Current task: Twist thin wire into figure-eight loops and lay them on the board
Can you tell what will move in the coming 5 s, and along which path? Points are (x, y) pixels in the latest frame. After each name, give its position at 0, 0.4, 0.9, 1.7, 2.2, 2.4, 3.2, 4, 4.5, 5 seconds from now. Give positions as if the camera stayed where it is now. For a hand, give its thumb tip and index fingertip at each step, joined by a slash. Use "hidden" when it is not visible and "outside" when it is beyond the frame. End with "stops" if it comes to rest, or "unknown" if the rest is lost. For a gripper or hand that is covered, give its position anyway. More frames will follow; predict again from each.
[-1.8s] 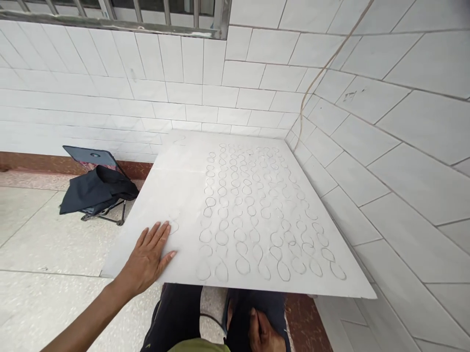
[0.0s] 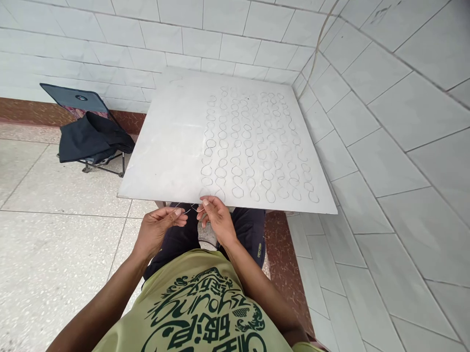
thin bent wire: (191, 207) (192, 214) (194, 217) (194, 216) (193, 211) stops
left hand: (182, 211)/(183, 212) (186, 212)/(190, 215) (192, 216)/(191, 221) (184, 209)/(189, 211) (188, 210)/(190, 209) (193, 213)/(193, 212) (198, 212)/(194, 216) (199, 221)/(194, 226) (195, 219)/(195, 218) (195, 224)/(195, 224)
right hand: (204, 201)/(201, 202) (202, 209)/(197, 212) (199, 213)/(197, 217) (202, 214)/(198, 215) (197, 213)/(196, 217) (196, 213)/(194, 220) (208, 206)/(205, 213) (208, 209)/(208, 214) (205, 211)/(205, 214) (204, 211)/(205, 217)

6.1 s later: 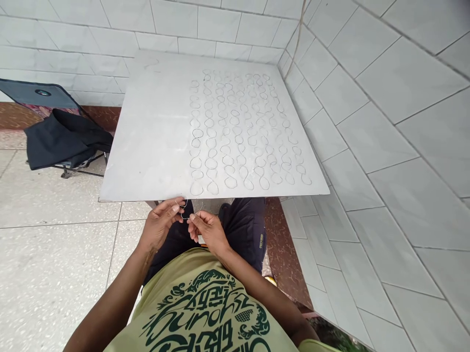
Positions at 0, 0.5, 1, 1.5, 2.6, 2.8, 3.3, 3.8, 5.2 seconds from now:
thin bent wire: (186, 210) (186, 213) (187, 214) (185, 220) (184, 223) (186, 225) (189, 224) (188, 227) (180, 217)
left hand: (180, 208)/(183, 202) (174, 203)/(173, 214) (171, 200)/(171, 209) (173, 206)/(183, 201) (180, 211)/(184, 210) (184, 215)/(187, 216) (187, 221)/(190, 225) (189, 225)/(186, 217) (183, 223)/(186, 228)

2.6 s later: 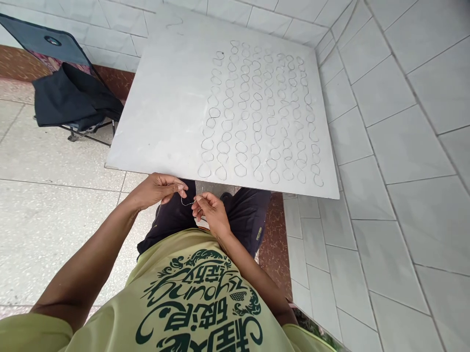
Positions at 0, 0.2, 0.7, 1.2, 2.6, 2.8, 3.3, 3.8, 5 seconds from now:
thin bent wire: (187, 201) (189, 203) (192, 203) (191, 206) (184, 195) (192, 202) (199, 209) (201, 206) (167, 101)
left hand: (186, 188)/(189, 188) (189, 193)/(191, 195) (191, 200)/(192, 204) (192, 204)/(188, 196) (186, 201)/(188, 207) (189, 206)/(189, 216) (195, 215)/(195, 226) (195, 212)/(194, 222) (166, 111)/(169, 124)
right hand: (196, 196)/(196, 200) (195, 196)/(198, 201) (193, 199)/(196, 204) (194, 200)/(196, 203) (201, 196)/(198, 202) (206, 193)/(202, 196) (200, 195)/(189, 195) (203, 191)/(193, 190) (224, 209)/(218, 216)

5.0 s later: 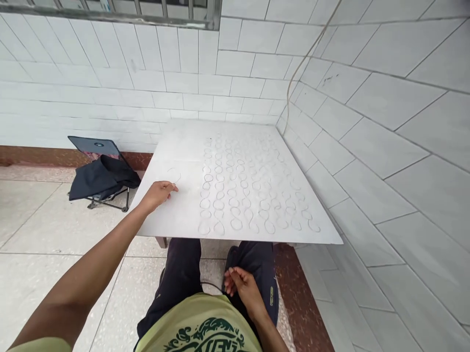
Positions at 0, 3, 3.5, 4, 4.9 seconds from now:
thin bent wire: (175, 180) hidden (179, 133) stops
thin figure-eight wire: (208, 143) (208, 143) (208, 143) (193, 150) (177, 229)
left hand: (175, 184)/(176, 192) (185, 137)/(181, 130) (191, 141)/(193, 132) (191, 155)/(193, 149) (171, 243)/(184, 229)

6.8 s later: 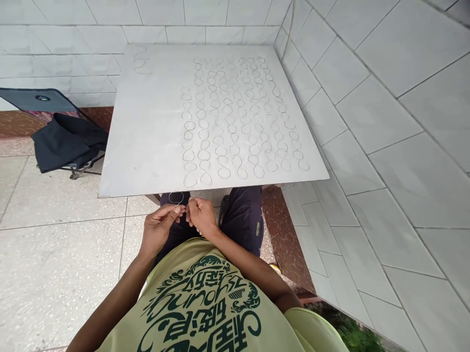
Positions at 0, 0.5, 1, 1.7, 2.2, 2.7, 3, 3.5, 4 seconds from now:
thin figure-eight wire: (178, 201) (181, 203) (185, 205) (187, 208) (186, 208) (186, 207) stops
left hand: (181, 210)/(183, 207) (175, 204)/(178, 204) (186, 211)/(187, 210) (180, 204)/(183, 211) (179, 204)/(179, 211) (181, 203)/(179, 211) (175, 198)/(176, 205) (177, 199)/(179, 202) (174, 198)/(175, 201)
right hand: (188, 196)/(187, 212) (201, 189)/(193, 199) (194, 197)/(190, 201) (188, 204)/(191, 213) (189, 206)/(194, 216) (188, 203)/(193, 211) (188, 212)/(192, 208) (188, 215)/(185, 207) (187, 223)/(183, 215)

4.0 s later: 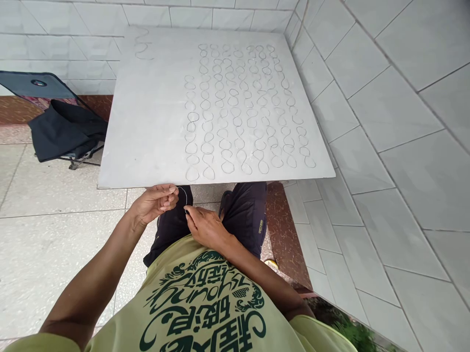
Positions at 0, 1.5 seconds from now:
left hand: (175, 192)/(176, 194) (175, 177)/(180, 181)
right hand: (188, 217)/(183, 209) (192, 212)/(188, 199)

